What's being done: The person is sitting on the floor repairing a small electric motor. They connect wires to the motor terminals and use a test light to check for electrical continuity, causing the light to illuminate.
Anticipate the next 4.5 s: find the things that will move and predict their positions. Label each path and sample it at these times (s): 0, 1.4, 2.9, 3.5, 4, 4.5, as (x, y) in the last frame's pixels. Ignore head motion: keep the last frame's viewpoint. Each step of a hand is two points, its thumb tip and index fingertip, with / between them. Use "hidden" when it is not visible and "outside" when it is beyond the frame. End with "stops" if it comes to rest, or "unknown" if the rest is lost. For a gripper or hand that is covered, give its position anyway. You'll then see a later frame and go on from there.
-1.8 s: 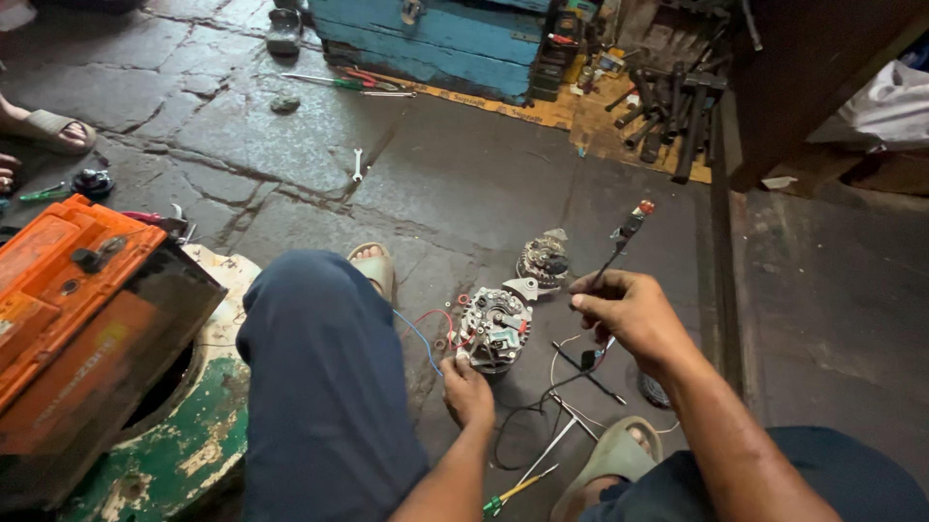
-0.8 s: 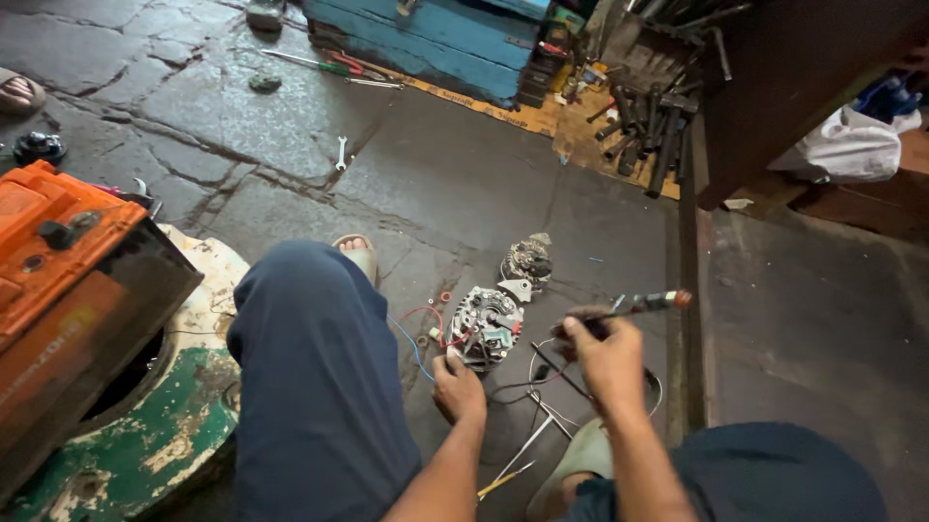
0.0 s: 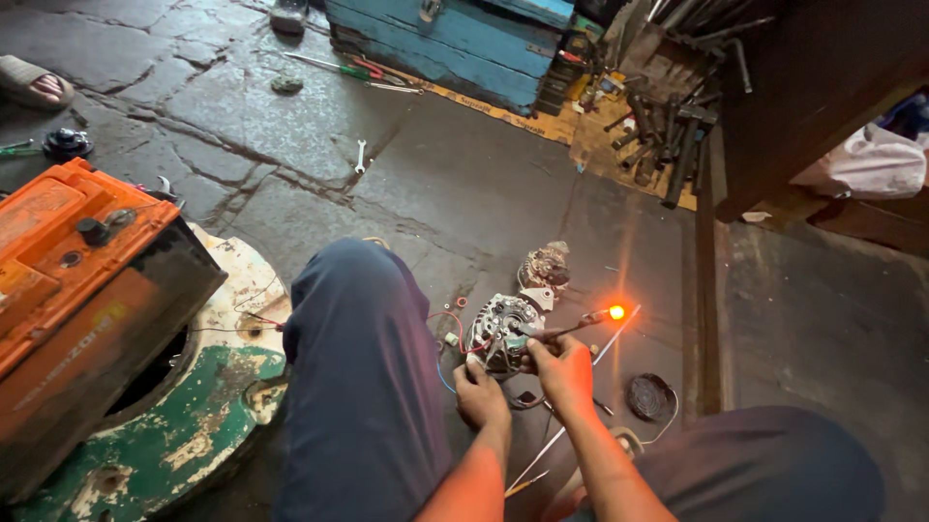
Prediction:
test light with amber bulb: (578, 325) (580, 317) (559, 312) (560, 311) (553, 298) (558, 298)
right hand: (532, 339)/(531, 337) (532, 323)/(533, 319) (531, 322)/(532, 314) stops

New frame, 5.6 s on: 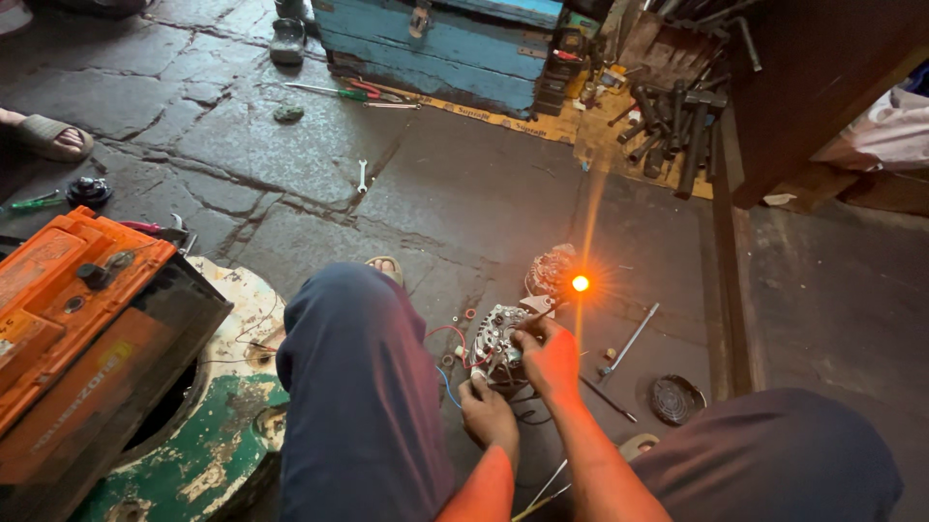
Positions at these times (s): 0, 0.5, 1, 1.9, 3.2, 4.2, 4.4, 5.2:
test light with amber bulb: (552, 307) (552, 308) (568, 302) (569, 339) (499, 352) (485, 361) (487, 361) (519, 375)
blue wire: (446, 383) (444, 378) (435, 392) (429, 372) (422, 351) (414, 353) (415, 355) (419, 343)
left hand: (475, 374)/(480, 381) (477, 373)/(481, 384) (472, 373)/(474, 385) (475, 370)/(472, 372) (443, 374)/(455, 374) (454, 371)/(463, 371) (457, 369)/(463, 367) (475, 383)/(472, 375)
right hand: (520, 335)/(522, 328) (521, 334)/(522, 329) (527, 322)/(532, 318) (550, 376)/(542, 365) (487, 375)/(518, 390) (487, 381)/(514, 387) (490, 386)/(516, 391) (513, 396)/(521, 390)

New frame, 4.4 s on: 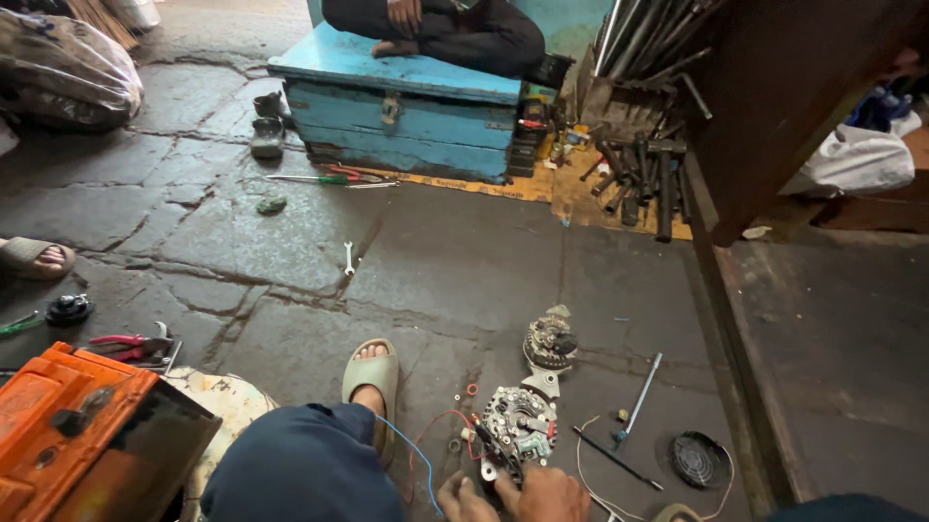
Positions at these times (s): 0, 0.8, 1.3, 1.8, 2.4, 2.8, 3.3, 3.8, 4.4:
test light with amber bulb: (492, 449) (528, 458) (561, 448) (527, 485) (527, 486) (524, 485) (516, 480) (519, 468) (638, 371)
left hand: (462, 460)/(468, 456) (483, 472)/(479, 462) (483, 476)/(483, 468) (484, 472)/(471, 465) (484, 469)/(488, 477) stops
right hand: (499, 478)/(527, 479) (525, 484)/(533, 474) (553, 477)/(569, 467) (511, 516)/outside (504, 514)/outside (504, 511)/outside (502, 505)/(510, 506) (525, 498)/outside (617, 400)/(615, 394)

